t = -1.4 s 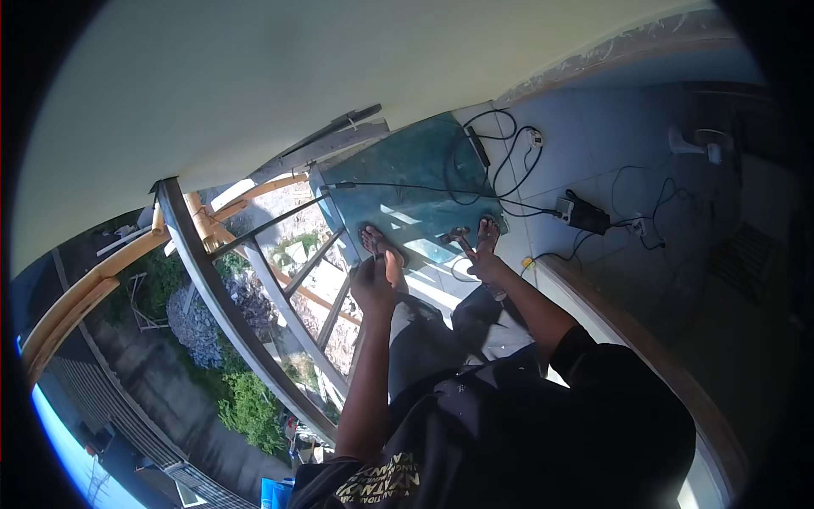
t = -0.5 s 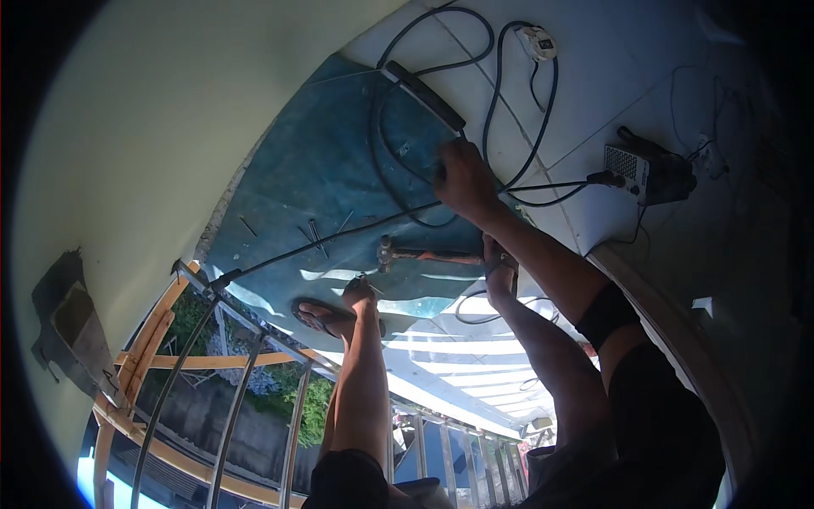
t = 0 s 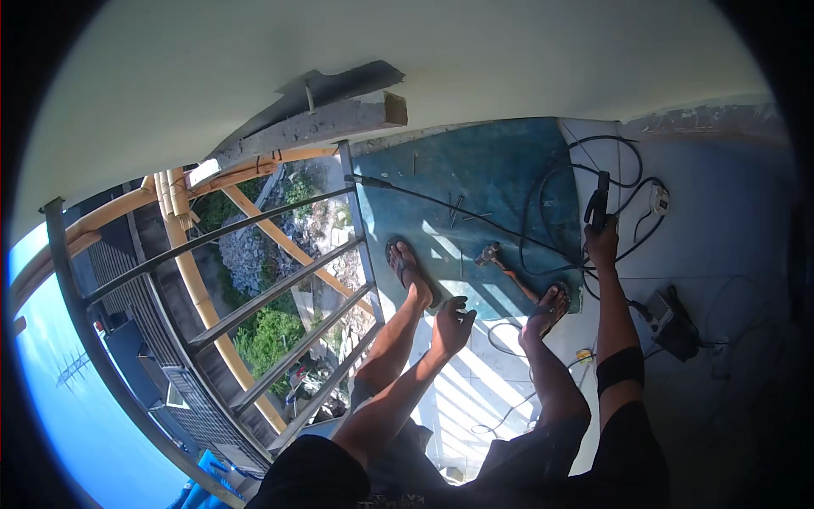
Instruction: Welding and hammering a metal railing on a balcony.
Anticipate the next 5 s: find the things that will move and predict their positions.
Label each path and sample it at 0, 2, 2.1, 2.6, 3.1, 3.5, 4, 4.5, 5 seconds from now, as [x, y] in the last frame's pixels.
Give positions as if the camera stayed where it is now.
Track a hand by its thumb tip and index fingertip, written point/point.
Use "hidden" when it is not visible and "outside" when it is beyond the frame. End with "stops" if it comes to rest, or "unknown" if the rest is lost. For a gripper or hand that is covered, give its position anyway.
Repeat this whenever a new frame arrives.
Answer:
black welding electrode holder: [599, 206] [52, 356] [55, 355] [60, 357] [55, 354] [58, 356] hidden hidden hidden
left hand: [475, 312]/[465, 297] [110, 335]/[131, 330] [112, 339]/[128, 334] [123, 347]/[128, 345] [121, 349]/[126, 346] [124, 345]/[128, 343] [125, 346]/[130, 344] stops
right hand: [590, 226]/[602, 219] [93, 384]/[81, 383] [96, 384]/[84, 380] [100, 384]/[93, 380] stops

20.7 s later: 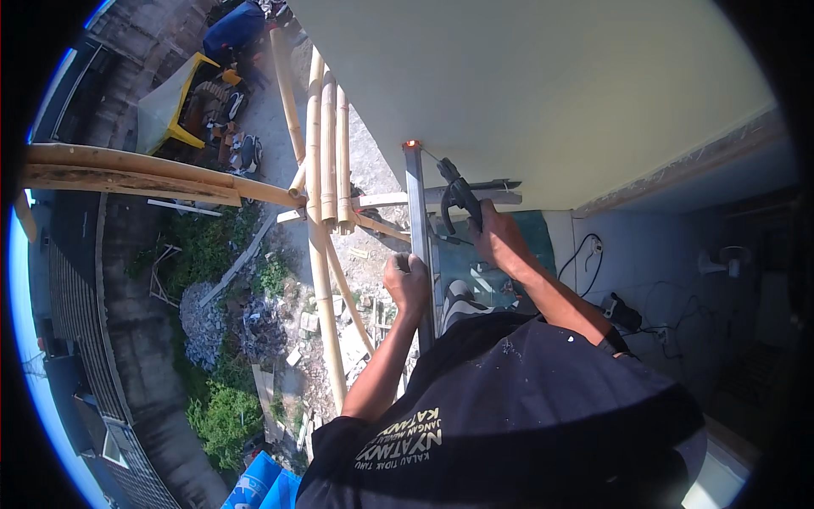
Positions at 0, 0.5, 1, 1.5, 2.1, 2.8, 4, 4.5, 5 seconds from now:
black welding electrode holder: [463, 193] [492, 206] [566, 241] [604, 267] [601, 276] [599, 274] [616, 270] [628, 280] [606, 280]
left hand: [414, 257]/[410, 261] [420, 254]/[407, 256] [421, 258]/[399, 261] [426, 295]/[404, 300] [424, 284]/[398, 298] [421, 283]/[395, 298] [417, 327]/[399, 339] [416, 344]/[401, 355] [424, 335]/[405, 341]
right hand: [473, 222]/[484, 213] [498, 236]/[510, 227] [566, 269]/[574, 258] [605, 290]/[609, 280] [602, 298]/[605, 292] [600, 297]/[602, 288] [615, 293]/[618, 284] [629, 302]/[631, 293] [609, 304]/[612, 296]

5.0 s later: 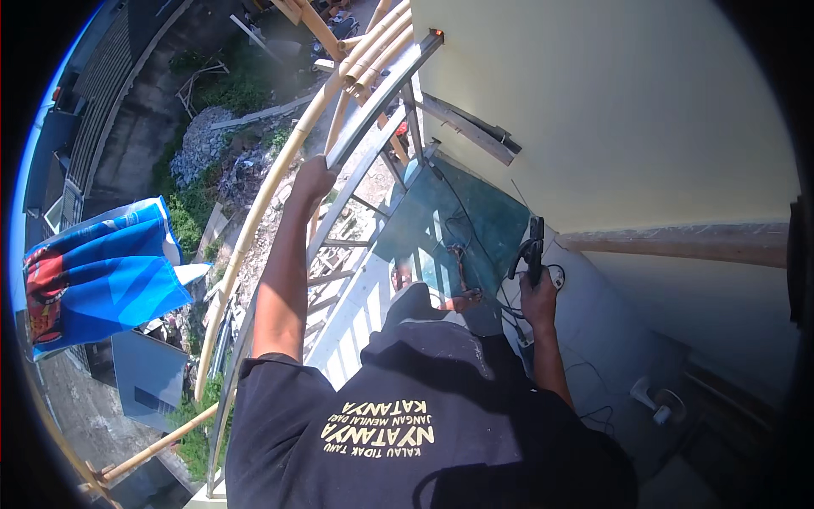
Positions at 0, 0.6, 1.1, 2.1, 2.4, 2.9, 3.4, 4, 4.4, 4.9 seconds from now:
black welding electrode holder: [535, 249] [505, 241] [494, 245] [485, 250] [494, 238] [495, 245] [448, 277] [454, 301] [486, 329] [486, 322]
left hand: [342, 169]/[326, 169] [350, 163]/[340, 160] [358, 165]/[343, 162] [353, 168]/[337, 155] [383, 280]/[376, 263] [378, 372]/[379, 374] [411, 405]/[414, 409] [244, 381]/[229, 386] [234, 362]/[229, 363] [235, 376]/[224, 378]
right hand: [523, 275]/[532, 272] [487, 264]/[499, 263] [478, 270]/[492, 267] [468, 276]/[481, 274] [482, 266]/[494, 259] [499, 268]/[504, 260] [461, 296]/[462, 279] [454, 323]/[465, 307] [473, 354]/[486, 343] [484, 343]/[495, 335]

